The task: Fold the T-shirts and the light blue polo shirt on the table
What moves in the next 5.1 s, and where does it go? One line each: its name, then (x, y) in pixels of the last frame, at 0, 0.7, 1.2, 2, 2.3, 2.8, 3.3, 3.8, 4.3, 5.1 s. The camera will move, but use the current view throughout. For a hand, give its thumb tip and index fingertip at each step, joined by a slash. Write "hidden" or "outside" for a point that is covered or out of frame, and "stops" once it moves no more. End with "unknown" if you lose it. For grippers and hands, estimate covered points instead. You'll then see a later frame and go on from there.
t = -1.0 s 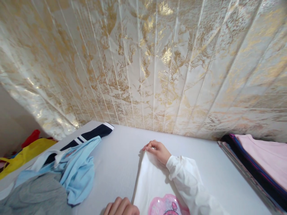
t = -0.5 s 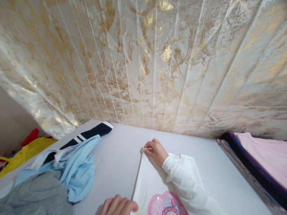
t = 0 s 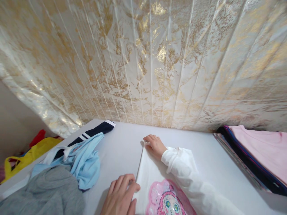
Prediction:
left hand: (131, 198)/(138, 192) (159, 187)/(155, 162) (161, 165)/(154, 146) (163, 188)/(160, 165) (171, 184)/(167, 161) (160, 161)/(155, 143) (161, 161)/(156, 145) (159, 193)/(160, 170) (138, 181)/(143, 164) (138, 205)/(142, 206)
right hand: (148, 145)/(143, 141) (171, 204)/(167, 175) (173, 167)/(174, 151) (177, 199)/(175, 173) (186, 171)/(184, 154) (176, 168)/(176, 149) (176, 166)/(176, 149) (170, 200)/(172, 175) (173, 201)/(170, 175) (174, 199)/(173, 174)

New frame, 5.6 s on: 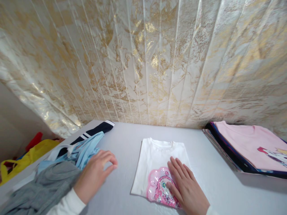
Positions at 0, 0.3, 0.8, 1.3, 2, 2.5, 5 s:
right hand: (168, 184)/(167, 164) (168, 183)/(167, 163) (180, 162)/(180, 149) (168, 161)/(170, 147) (169, 160)/(170, 147) (168, 161)/(169, 147) (182, 145)/(181, 146)

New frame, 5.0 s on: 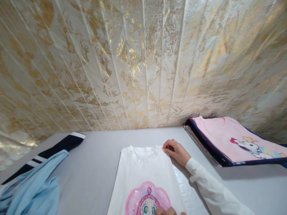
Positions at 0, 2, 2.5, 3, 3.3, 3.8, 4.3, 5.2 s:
white T-shirt with pink cartoon print: (146, 182) (144, 179) (145, 179) (146, 177) (148, 174) (148, 174) (148, 174) (148, 177)
right hand: (165, 150)/(164, 150) (122, 149)/(126, 151) (126, 151)/(125, 151) (126, 152)/(122, 150) (128, 149)/(120, 149) (153, 162)/(151, 149) (154, 171)/(154, 154) (173, 176)/(173, 177)

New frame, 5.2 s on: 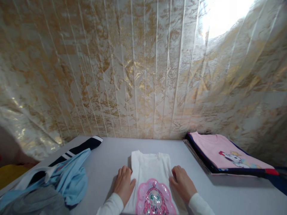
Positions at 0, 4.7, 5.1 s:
white T-shirt with pink cartoon print: (152, 184) (207, 147) (207, 147)
gray shirt: (36, 202) (53, 196) (48, 187)
left hand: (131, 180)/(132, 178) (76, 162)/(72, 156) (49, 162)/(60, 149)
right hand: (173, 177)/(173, 177) (147, 194)/(141, 178) (149, 195)/(141, 179)

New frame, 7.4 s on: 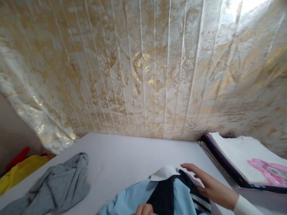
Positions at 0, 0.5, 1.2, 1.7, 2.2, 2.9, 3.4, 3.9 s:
light blue polo shirt with navy sleeves: hidden (167, 197) (172, 204) (174, 199) stops
right hand: (197, 184)/(182, 167) (194, 182)/(185, 177) (182, 183)/(175, 174) (179, 174)/(174, 171) (178, 174)/(176, 173) (179, 175)/(176, 173) (189, 170)/(183, 170) (189, 176)/(185, 170)

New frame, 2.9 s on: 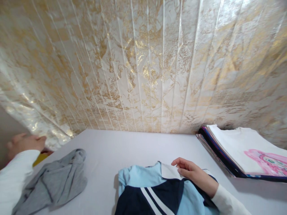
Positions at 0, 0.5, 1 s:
right hand: (175, 169)/(172, 167) (185, 164)/(180, 164) (185, 170)/(181, 165)

